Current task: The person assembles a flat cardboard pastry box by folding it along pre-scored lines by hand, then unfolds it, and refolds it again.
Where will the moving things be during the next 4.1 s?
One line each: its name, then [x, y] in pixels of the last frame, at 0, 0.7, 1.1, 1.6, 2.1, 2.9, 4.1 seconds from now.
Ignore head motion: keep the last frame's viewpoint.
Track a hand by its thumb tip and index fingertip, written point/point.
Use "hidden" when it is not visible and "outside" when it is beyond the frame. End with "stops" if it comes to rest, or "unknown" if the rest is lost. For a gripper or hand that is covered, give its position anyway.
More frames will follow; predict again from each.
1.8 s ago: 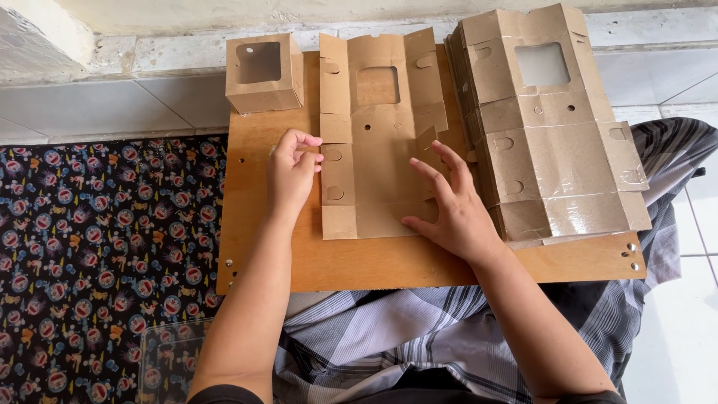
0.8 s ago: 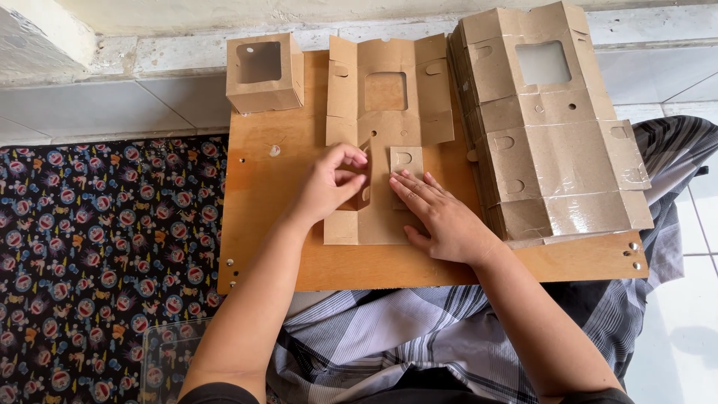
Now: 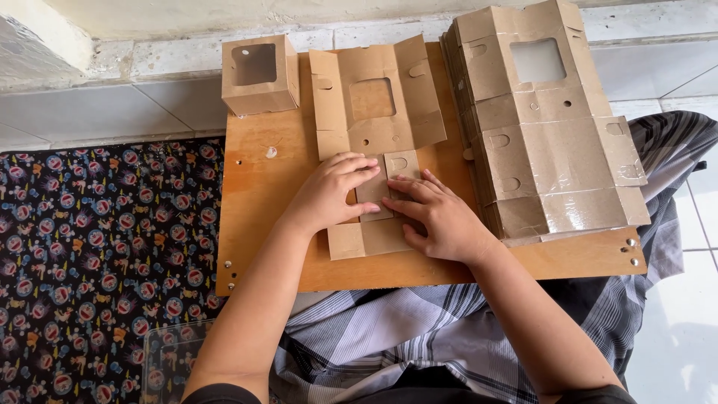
left hand: [377, 210]/[377, 172] [379, 219]/[382, 175] [379, 216]/[382, 175] [372, 205]/[378, 173] [367, 198]/[366, 178] [370, 214]/[361, 180] [376, 218]/[383, 167]
right hand: [409, 229]/[388, 205] [402, 214]/[396, 203] [403, 214]/[387, 184] [403, 214]/[388, 182] [405, 215]/[387, 182] [402, 211]/[386, 182] [398, 220]/[392, 165]

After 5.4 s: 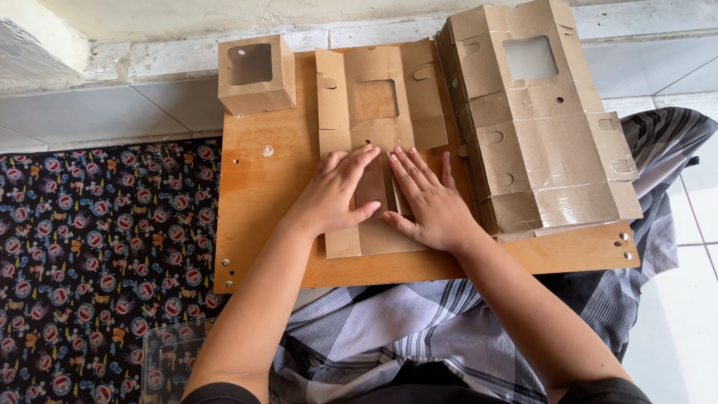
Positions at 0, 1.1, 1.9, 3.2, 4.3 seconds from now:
flat brown cardboard pastry box blank with window: [379, 148] [375, 145] [372, 141] [382, 132] [377, 128]
left hand: [374, 208]/[378, 149] [335, 168]/[332, 169] [338, 175]/[326, 161] [347, 167]/[319, 133] [364, 172]/[352, 136]
right hand: [386, 217]/[393, 158] [451, 171]/[422, 167] [423, 171]/[430, 160] [430, 169]/[483, 121] [391, 203]/[390, 175]

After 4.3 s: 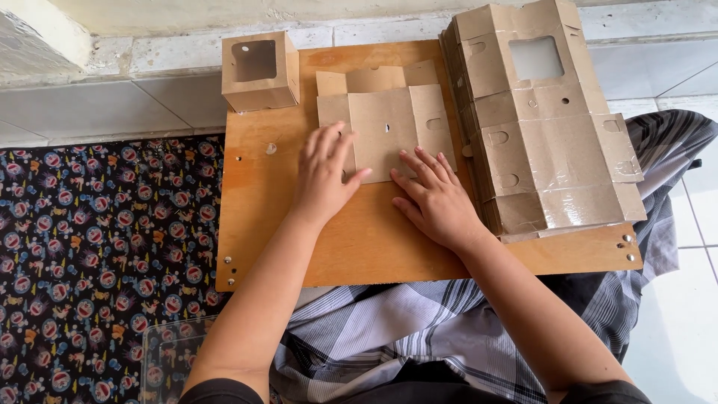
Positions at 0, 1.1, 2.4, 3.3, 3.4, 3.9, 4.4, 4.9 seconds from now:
left hand: [368, 170]/[356, 133] [371, 178]/[369, 151] [361, 175]/[369, 152] [362, 177]/[368, 152] [363, 174]/[368, 153] [370, 169]/[364, 159] [376, 174]/[362, 159] [375, 172]/[367, 137]
right hand: [394, 201]/[393, 174] [397, 196]/[393, 181] [426, 184]/[420, 176] [418, 184]/[420, 160] [419, 184]/[421, 160] [415, 187]/[417, 167] [410, 157]/[410, 135] [394, 147]/[405, 131]

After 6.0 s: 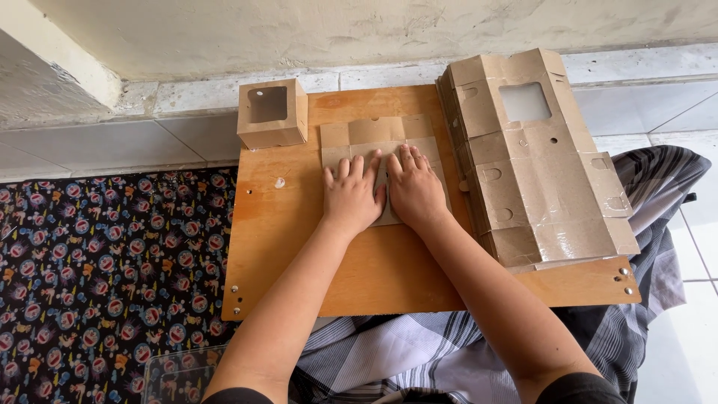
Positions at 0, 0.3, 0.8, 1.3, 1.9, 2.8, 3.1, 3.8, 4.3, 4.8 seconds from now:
flat brown cardboard pastry box blank with window: [379, 169] [379, 169] [379, 168] [379, 169] [378, 169] [378, 168] [378, 169] [377, 173] [377, 180] [382, 210]
left hand: [384, 187]/[376, 155] [382, 189]/[375, 154] [381, 188]/[373, 153] [382, 188]/[369, 151] [380, 188]/[369, 150] [376, 185]/[355, 151] [372, 181]/[350, 150] [325, 160]/[322, 146] [292, 153]/[316, 146] [322, 164]/[322, 144]
right hand: [386, 185]/[395, 160] [387, 182]/[383, 151] [385, 188]/[389, 151] [385, 189]/[399, 148] [394, 185]/[395, 150] [400, 181]/[404, 154] [400, 181]/[406, 150] [406, 169]/[420, 138] [463, 162]/[439, 134] [417, 206]/[404, 187]

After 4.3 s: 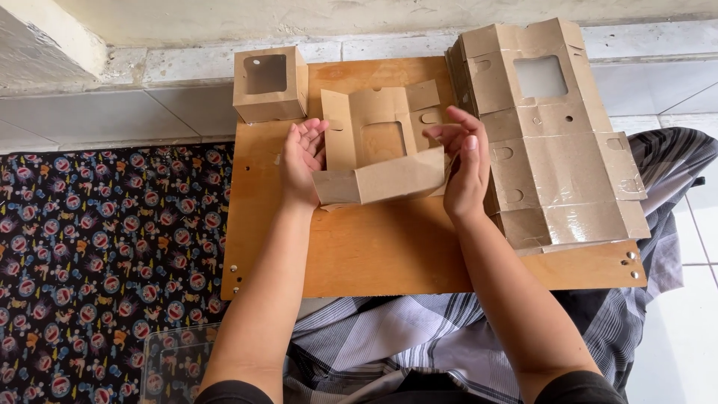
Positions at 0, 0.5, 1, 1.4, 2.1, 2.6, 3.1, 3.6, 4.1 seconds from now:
flat brown cardboard pastry box blank with window: [381, 157] [385, 189] [383, 190] [382, 191] [376, 193] [377, 194] [384, 188] stops
left hand: [292, 127]/[317, 119] [323, 139]/[323, 118] [323, 148]/[319, 132] [319, 146]/[316, 132] [344, 171]/[354, 152] [361, 189]/[364, 174] [376, 182]/[373, 178] [355, 185]/[366, 172] [357, 179]/[353, 165]
right hand: [475, 138]/[450, 107] [424, 184]/[410, 165] [411, 182]/[433, 143] [413, 181]/[436, 134] [421, 176]/[414, 139] [396, 195]/[385, 178] [389, 190]/[386, 178] stops

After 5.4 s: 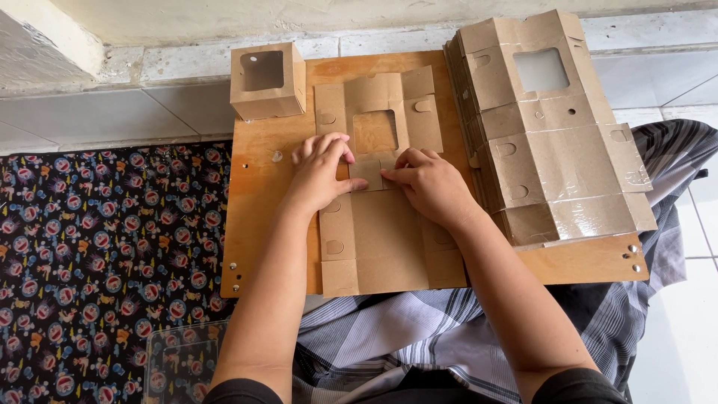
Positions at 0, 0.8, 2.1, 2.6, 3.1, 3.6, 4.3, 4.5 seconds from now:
left hand: [371, 186]/[350, 163] [373, 181]/[367, 156] [374, 181]/[380, 170] [373, 181]/[378, 161] [355, 142]/[363, 139] [333, 146]/[331, 136] [330, 157]/[330, 126] [332, 149]/[331, 122]
right hand: [400, 182]/[391, 179] [396, 186]/[393, 177] [397, 183]/[394, 179] [393, 183]/[389, 157] [399, 162]/[383, 165] [385, 192]/[366, 168] [389, 195]/[367, 175] [390, 195]/[367, 175]

